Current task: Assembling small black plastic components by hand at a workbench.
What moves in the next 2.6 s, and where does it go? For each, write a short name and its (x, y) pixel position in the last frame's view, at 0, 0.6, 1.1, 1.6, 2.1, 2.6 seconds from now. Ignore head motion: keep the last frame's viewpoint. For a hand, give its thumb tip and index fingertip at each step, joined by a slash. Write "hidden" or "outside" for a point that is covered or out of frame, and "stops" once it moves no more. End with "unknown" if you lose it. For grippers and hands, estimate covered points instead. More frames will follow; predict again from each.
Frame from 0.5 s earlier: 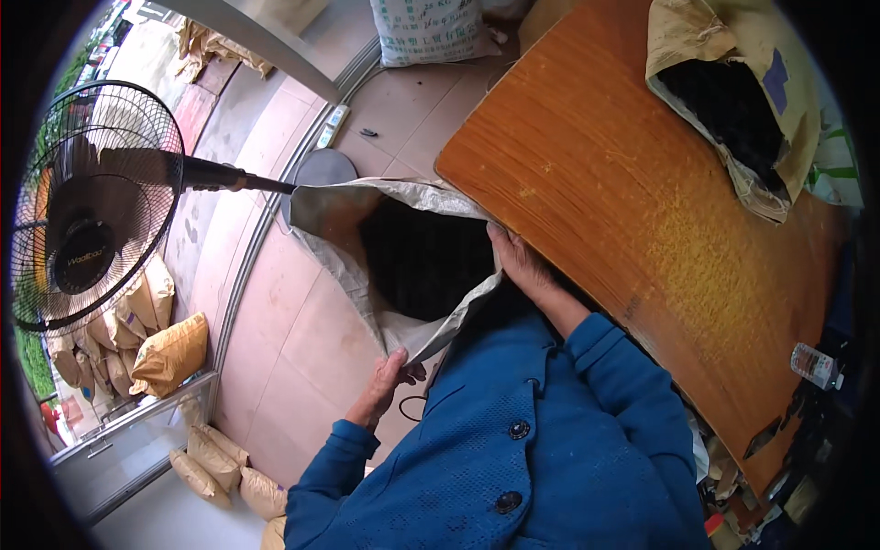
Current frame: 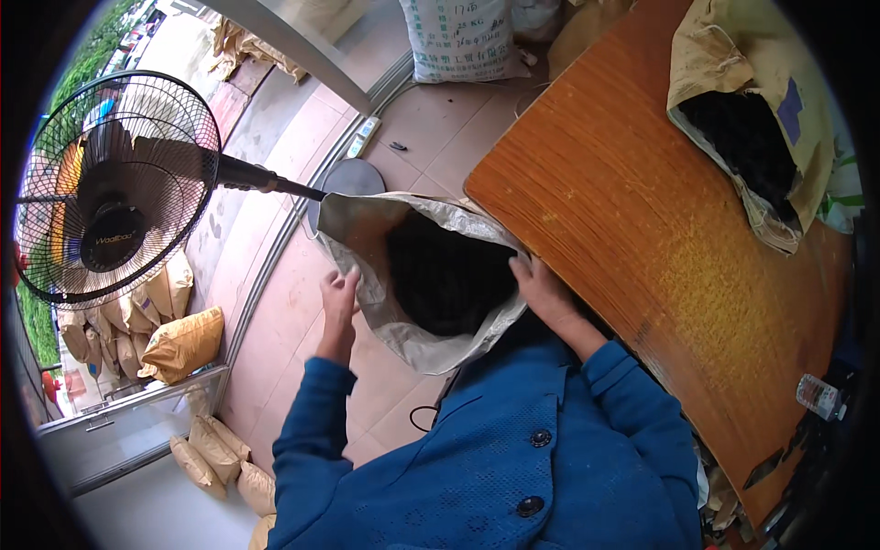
open white-lined sack of black parts: (426, 278) (430, 260) (429, 264) (426, 256) (469, 263) (735, 436)
left hand: (352, 266)/(344, 274) (322, 260)/(334, 267) (354, 256)/(358, 266) (334, 254)/(341, 264) (435, 216)/(433, 202) (678, 523)/(679, 532)
right hand: (511, 259)/(520, 238) (525, 261)/(526, 256) (519, 257)/(520, 238) (517, 248)/(521, 228) (605, 342)/(608, 343) (671, 442)/(673, 446)

